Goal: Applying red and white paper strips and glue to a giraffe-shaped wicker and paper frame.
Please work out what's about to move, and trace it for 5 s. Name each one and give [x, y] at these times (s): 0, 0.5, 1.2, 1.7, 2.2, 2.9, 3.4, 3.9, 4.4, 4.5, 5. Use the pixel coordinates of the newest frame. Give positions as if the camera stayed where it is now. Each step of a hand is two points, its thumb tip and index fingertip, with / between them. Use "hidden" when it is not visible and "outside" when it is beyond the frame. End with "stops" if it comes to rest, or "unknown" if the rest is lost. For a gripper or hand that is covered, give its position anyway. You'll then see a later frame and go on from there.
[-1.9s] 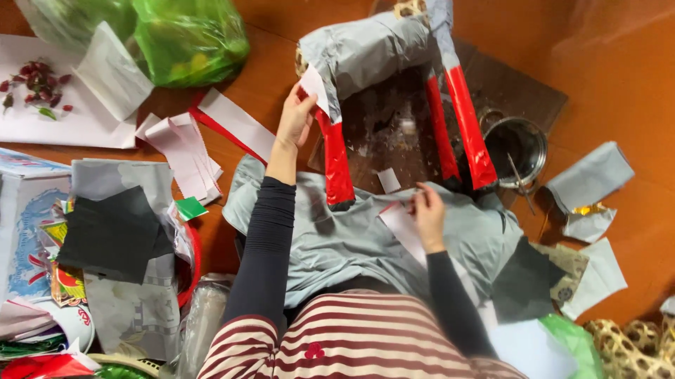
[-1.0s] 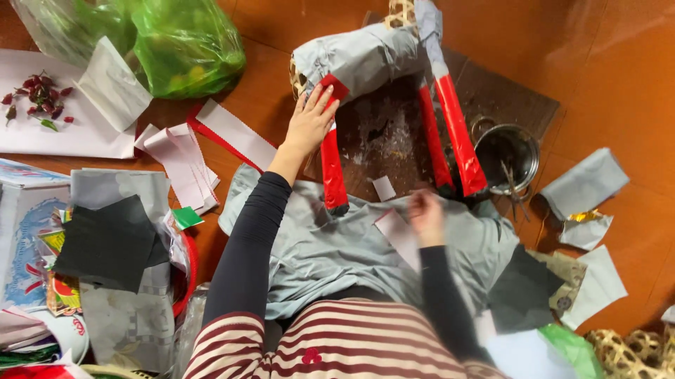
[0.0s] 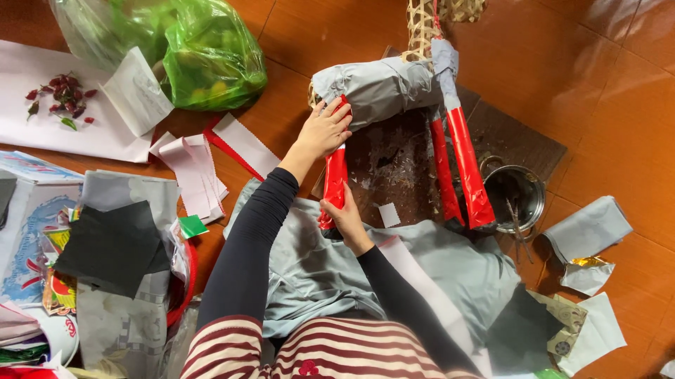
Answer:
wicker and paper giraffe frame with red legs: [380, 105] [379, 105] [367, 86] [369, 115] [360, 111] [343, 95] [347, 94] [360, 103] [332, 91] stops
red and white paper strip: [422, 282] [422, 282] [422, 282] [422, 282] [422, 282] [422, 282] [422, 282] [422, 282] [422, 282] [422, 282] [394, 285]
left hand: [350, 134]/[349, 117] [355, 129]/[351, 111] [333, 182]/[318, 133] [324, 209]/[309, 163] [343, 146]/[292, 88] [326, 157]/[301, 107] [330, 163]/[278, 117] [330, 200]/[301, 145] [268, 189]/[282, 171] [271, 196]/[286, 182] [385, 249]/[385, 225]
right hand: [322, 201]/[337, 179] [322, 201]/[340, 178] [412, 189]/[380, 181] [418, 149]/[427, 111] [371, 151]/[418, 94] [375, 147]/[405, 84] [382, 153]/[431, 96] [376, 200]/[388, 159] [412, 233]/[422, 214] [418, 259]/[428, 236] [395, 247]/[393, 243]

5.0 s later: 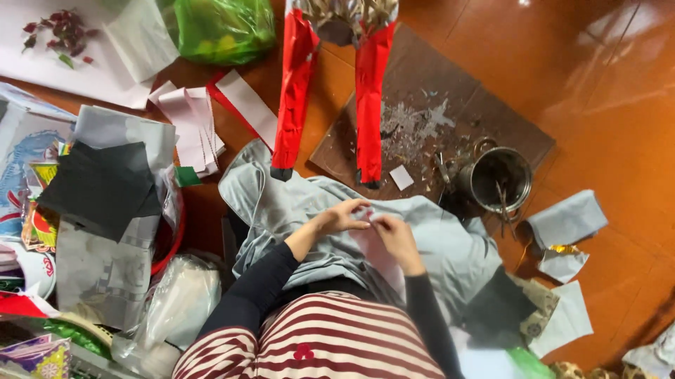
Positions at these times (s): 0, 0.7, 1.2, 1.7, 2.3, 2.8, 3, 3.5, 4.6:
red and white paper strip: [374, 244] [371, 193] [373, 196] [366, 226] [369, 226] [366, 236] [363, 236] [371, 235] [452, 179]
left hand: [366, 226]/[369, 204] [310, 173]/[307, 159] [301, 174]/[298, 160] [373, 224]/[380, 215] [374, 219]/[374, 218] [371, 223]/[371, 223] [370, 224]/[370, 224] [370, 228]/[368, 231] [380, 238]/[387, 224]
right hand: [377, 223]/[375, 220] [405, 219]/[401, 214] [410, 219]/[406, 205] [374, 212]/[374, 205] [380, 209]/[379, 218] [374, 221]/[373, 230] [379, 217]/[381, 227] [387, 228]/[389, 233] [485, 164]/[519, 158]

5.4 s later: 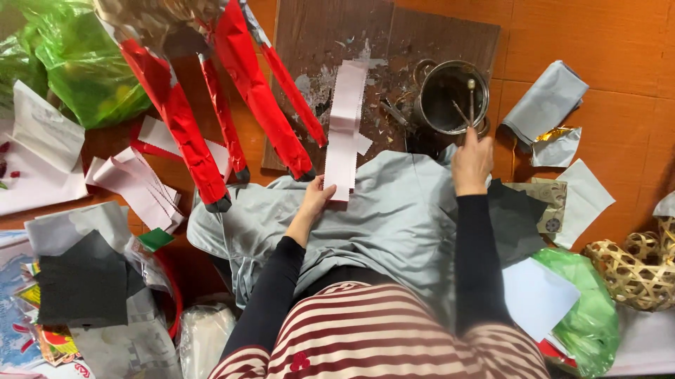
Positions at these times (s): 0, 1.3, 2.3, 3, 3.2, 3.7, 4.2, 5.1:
red and white paper strip: [345, 132] [342, 128] [341, 117] [343, 132] [345, 133] [345, 119] [341, 112] [354, 164]
glue brush stick: [471, 107] [352, 95] [367, 205] [340, 103] [347, 109] [418, 132] [446, 150] [446, 150]
left hand: [335, 184]/[333, 173] [335, 185]/[334, 180] [331, 162]/[340, 158] [334, 190]/[344, 187] [335, 189]/[345, 187] [346, 191]/[352, 185] [350, 189]/[354, 180] [352, 184]/[357, 167]
right hand: [466, 146]/[470, 130] [367, 125]/[367, 106] [394, 236]/[388, 220] [360, 125]/[355, 111] [371, 127]/[366, 108] [436, 114]/[435, 107] [419, 121]/[404, 127] [368, 194]/[365, 187]

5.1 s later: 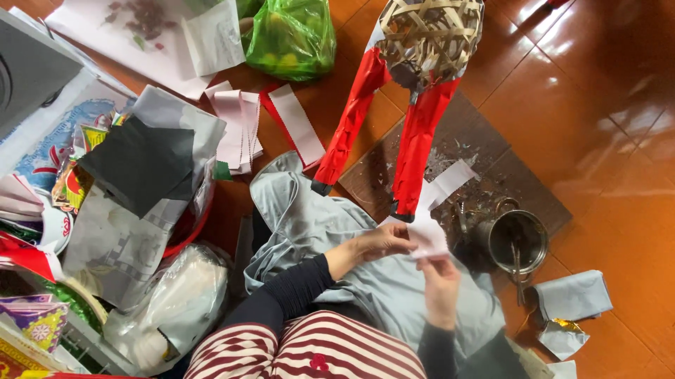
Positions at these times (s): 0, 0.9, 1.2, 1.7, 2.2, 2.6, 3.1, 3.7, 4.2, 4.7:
wicker and paper giraffe frame with red legs: [420, 68] [421, 49] [425, 53] [433, 61] [439, 71] [444, 63] stops
red and white paper strip: [427, 232] [403, 237] [387, 235] [384, 224] [383, 213] [381, 206] [409, 128] [415, 110] [417, 103] [452, 99]
left hand: [414, 244]/[425, 236] [330, 167]/[334, 153] [339, 194]/[333, 159] [343, 201]/[337, 166] [316, 184]/[343, 206] [353, 173]/[396, 183] [366, 89]/[378, 91] [358, 56]/[358, 52] [363, 39]/[363, 33] [403, 75]/[399, 77]
right hand: [423, 260]/[424, 254] [404, 252]/[399, 238] [396, 243]/[392, 230] [392, 238]/[386, 224] [392, 231]/[387, 223] [385, 225]/[380, 215] [446, 156]/[442, 143] [470, 139]/[467, 127] [474, 142]/[473, 129] [499, 114]/[500, 115]

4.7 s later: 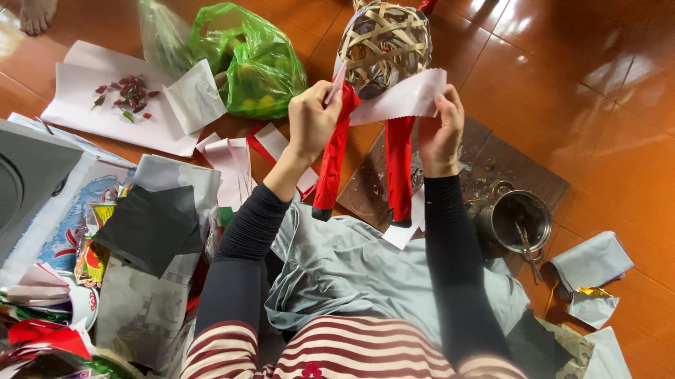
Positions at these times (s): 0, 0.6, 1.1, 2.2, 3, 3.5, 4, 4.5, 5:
wicker and paper giraffe frame with red legs: [382, 72] [382, 72] [382, 72] [382, 72] [382, 72] [382, 72] [382, 72] [395, 128] [416, 129]
red and white paper strip: [390, 100] [385, 105] [382, 114] [345, 75] [347, 88] [349, 90] [343, 91] [356, 104] [335, 94]
left hand: [338, 91]/[335, 93] [364, 111]/[368, 95] [356, 109]/[354, 105] [326, 63]/[330, 59] [339, 51]/[340, 57] [318, 62]/[327, 47] [307, 96]/[316, 81] [347, 227]/[330, 183] [371, 252]/[374, 242]
right hand: [438, 101]/[439, 102] [438, 108]/[436, 111] [424, 116]/[421, 124] [368, 95]/[375, 81] [365, 99]/[373, 86] [366, 104]/[374, 87] [383, 122]/[384, 99] [385, 221]/[416, 187] [469, 256]/[474, 243]

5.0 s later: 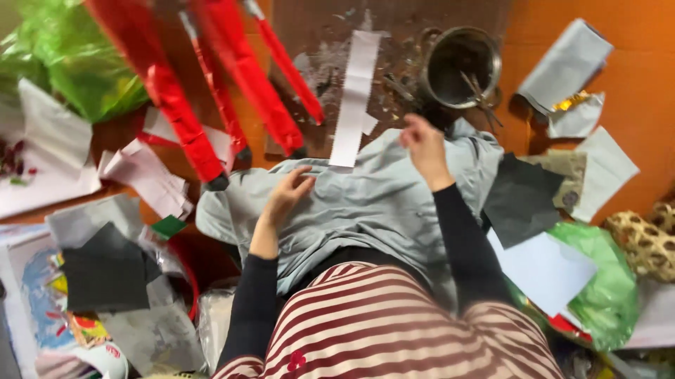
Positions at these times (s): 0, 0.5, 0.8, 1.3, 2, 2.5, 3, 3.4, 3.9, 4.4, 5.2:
wicker and paper giraffe frame with red legs: [206, 58] [206, 58] [206, 58] [206, 58] [206, 58] [206, 58] [206, 58] [206, 58] [206, 58] [117, 61] [139, 101]
red and white paper strip: [127, 26] [127, 26] [127, 26] [127, 26] [127, 26] [127, 26] [127, 26] [127, 26] [127, 26] [105, 35] [151, 53]
red and white paper strip: [354, 98] [357, 110] [351, 109] [345, 125] [337, 127] [325, 127] [323, 118] [332, 121] [335, 129] [371, 135] [332, 133]
glue brush stick: [480, 98] [484, 99] [435, 108] [394, 147] [358, 170] [355, 80] [367, 177] [374, 192] [459, 108] stops
left hand: [311, 182]/[311, 169] [337, 162]/[321, 152] [336, 165]/[336, 157] [334, 173]/[338, 165] [340, 180]/[340, 166] [329, 169]/[337, 163] [329, 155]/[337, 150] [331, 159]/[341, 154] [346, 155]/[345, 148] [263, 146]/[285, 131] [271, 213]/[265, 157]
right hand: [406, 134]/[405, 118] [492, 124]/[496, 104] [426, 143]/[430, 134] [398, 136]/[391, 131] [375, 184]/[365, 173] [359, 97]/[356, 83] [394, 206]/[388, 192] [405, 220]/[395, 207] [415, 161]/[417, 150] [399, 146]/[394, 142] [336, 128]/[330, 131]

